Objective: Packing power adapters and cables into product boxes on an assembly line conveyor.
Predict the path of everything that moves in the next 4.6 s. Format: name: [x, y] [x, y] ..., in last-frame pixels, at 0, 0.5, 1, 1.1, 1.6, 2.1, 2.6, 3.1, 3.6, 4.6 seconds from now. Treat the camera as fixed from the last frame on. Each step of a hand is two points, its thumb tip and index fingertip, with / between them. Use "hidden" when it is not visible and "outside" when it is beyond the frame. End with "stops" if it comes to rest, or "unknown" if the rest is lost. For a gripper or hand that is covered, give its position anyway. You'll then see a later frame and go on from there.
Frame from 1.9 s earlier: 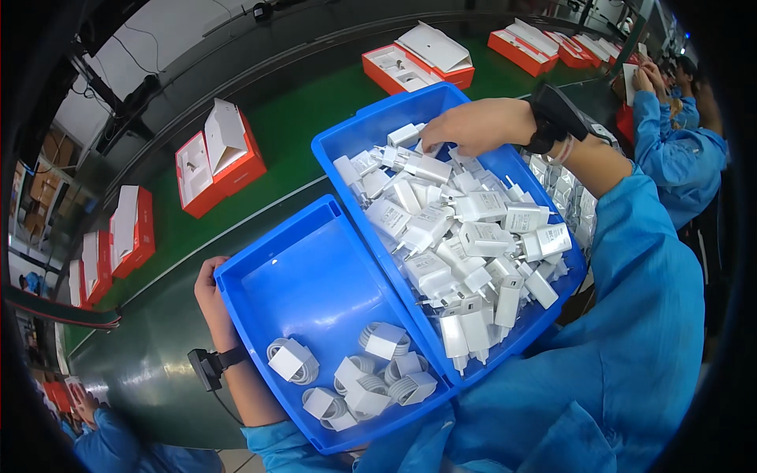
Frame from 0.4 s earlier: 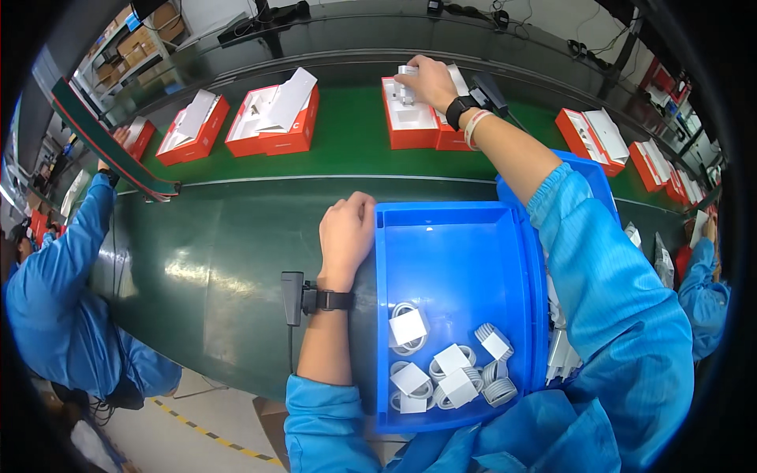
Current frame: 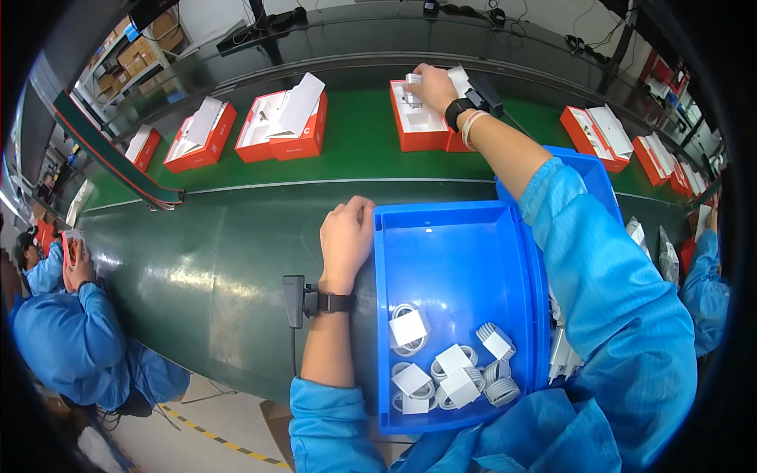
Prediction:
coiled white cable with paper band: [496, 341] [496, 341] hidden hidden hidden [633, 98] [520, 147] [521, 152] [550, 157] [550, 157]
left hand: [371, 206]/[370, 210] [363, 207]/[363, 209] [378, 213]/[382, 212] [366, 217]/[373, 209] [465, 195]/[467, 193] [386, 212]/[389, 213] [387, 213]/[388, 216] [381, 213]/[384, 217] [383, 214]/[384, 218] [383, 219]/[385, 220]
right hand: [405, 87]/[416, 77] [403, 133]/[401, 132] [492, 366]/[458, 338] [464, 360]/[448, 323] [499, 262]/[502, 234] [633, 118]/[621, 91] [526, 161]/[515, 139] [527, 163]/[523, 150] [575, 201]/[568, 194] [570, 228]/[572, 212]

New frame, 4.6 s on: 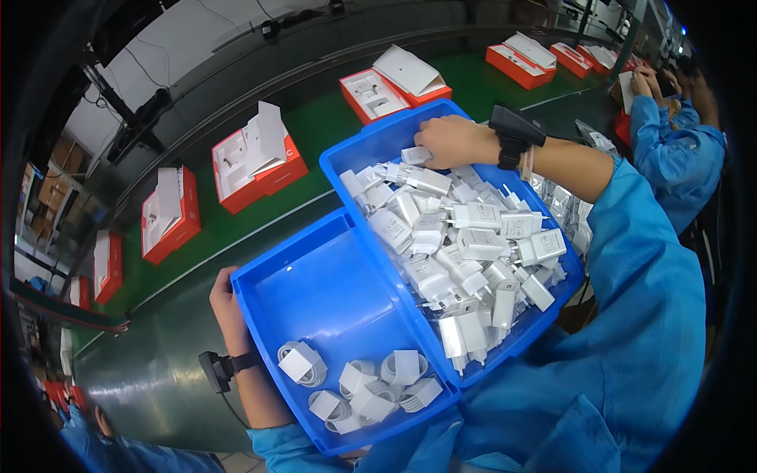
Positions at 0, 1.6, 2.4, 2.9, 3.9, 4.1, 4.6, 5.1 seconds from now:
white power adapter: [416, 155] [265, 125] hidden hidden hidden hidden hidden hidden
coiled white cable with paper band: [298, 363] [298, 363] [298, 363] [293, 356] [348, 124] [351, 122] [353, 123] hidden
white power adapter: hidden hidden hidden hidden hidden hidden [425, 175] [418, 150]
right hand: [430, 165]/[425, 145] [262, 126]/[270, 114] [265, 219]/[252, 218] [322, 361]/[286, 354] [362, 125]/[341, 122] [357, 126]/[346, 120] [430, 177]/[422, 163] [435, 157]/[409, 148]

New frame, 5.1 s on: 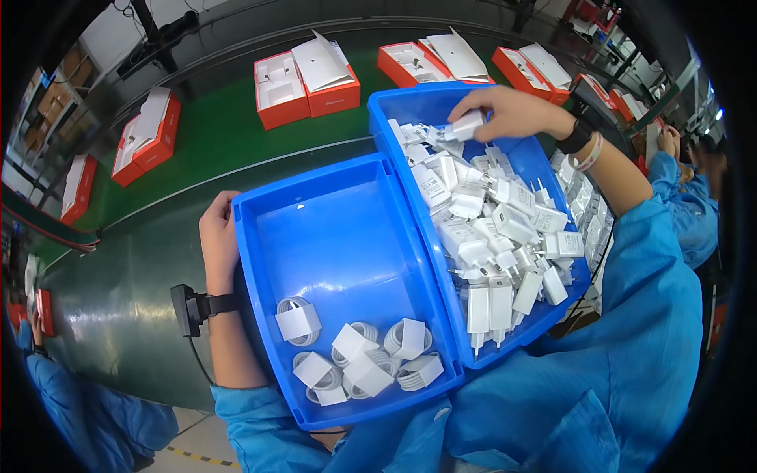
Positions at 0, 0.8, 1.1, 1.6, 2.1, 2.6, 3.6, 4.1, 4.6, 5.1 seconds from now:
white power adapter: [466, 125] [304, 44] [306, 61] [325, 46] hidden hidden hidden hidden hidden hidden
coiled white cable with paper band: [298, 322] [298, 322] [298, 322] [298, 322] [298, 322] [297, 328] [332, 222] [325, 115] [426, 64] [449, 70]
right hand: [481, 137]/[456, 121] [284, 35]/[298, 31] [294, 54]/[306, 46] [315, 54]/[328, 34] [294, 67]/[294, 64] [305, 328]/[301, 307] [346, 228]/[340, 212] [352, 126]/[337, 103] [430, 67]/[423, 61] [442, 77]/[439, 69]

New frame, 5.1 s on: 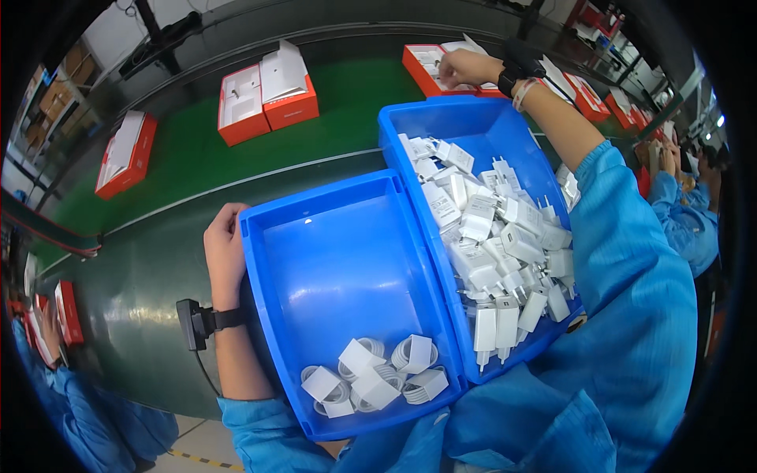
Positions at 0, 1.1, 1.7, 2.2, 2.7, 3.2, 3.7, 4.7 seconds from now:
coiled white cable with paper band: [454, 83] [475, 85] hidden hidden hidden hidden hidden hidden
white power adapter: hidden [521, 180] outside [302, 59] [317, 70] [333, 64] [334, 65] hidden
coiled white cable with paper band: [360, 357] [360, 357] [360, 357] [360, 357] [360, 357] [360, 357] [360, 357] [357, 338]
left hand: [245, 213]/[248, 215] [239, 220]/[245, 219] [242, 217]/[244, 216] [250, 214]/[253, 217] [248, 213]/[252, 217] [248, 215]/[251, 217] [247, 220]/[249, 222] [261, 207]/[261, 206]
right hand: [447, 89]/[444, 82] [519, 190]/[505, 169] outside [299, 57]/[290, 44] [318, 65]/[312, 62] [330, 69]/[329, 63] [337, 64]/[341, 63] [387, 338]/[350, 333]

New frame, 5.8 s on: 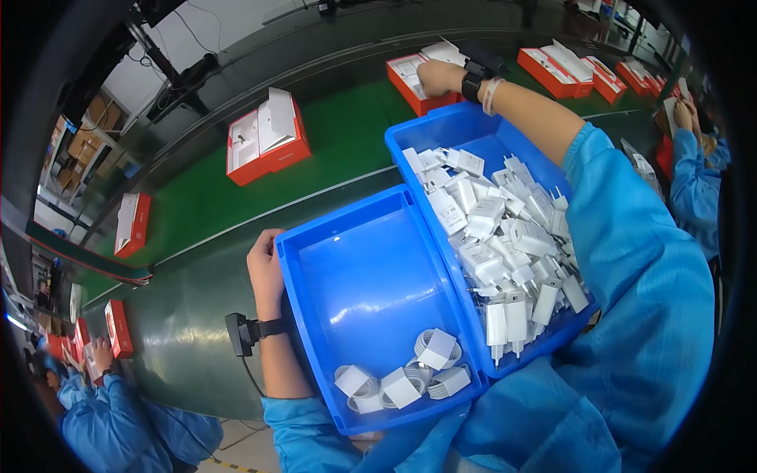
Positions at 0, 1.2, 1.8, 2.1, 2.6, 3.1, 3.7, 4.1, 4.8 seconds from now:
white power adapter: hidden [371, 104] [288, 89] [297, 90] [307, 97] [322, 101] [336, 94] [345, 89] [362, 86]
right hand: [434, 87]/[435, 86] [381, 99]/[354, 89] [285, 88]/[274, 76] [294, 88]/[286, 77] [312, 87]/[296, 80] [329, 102]/[327, 102] [344, 99]/[339, 100] [349, 96]/[351, 87] [356, 87]/[357, 87]

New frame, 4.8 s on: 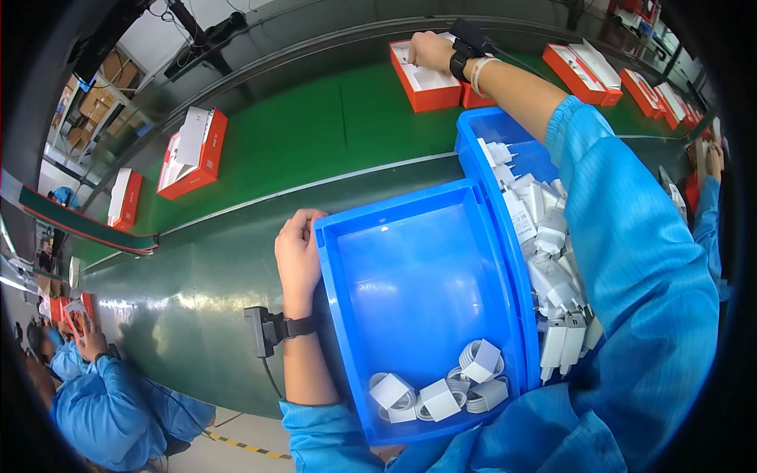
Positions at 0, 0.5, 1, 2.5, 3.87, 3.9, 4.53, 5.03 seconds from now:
coiled white cable with paper band: [481, 361] [481, 361] [467, 370] [490, 74] hidden hidden hidden hidden
right hand: [406, 62]/[406, 61] [414, 250]/[384, 245] [484, 361]/[470, 348] [499, 77]/[485, 70] [578, 194]/[548, 175] [574, 191]/[545, 173] [533, 124]/[529, 103] outside

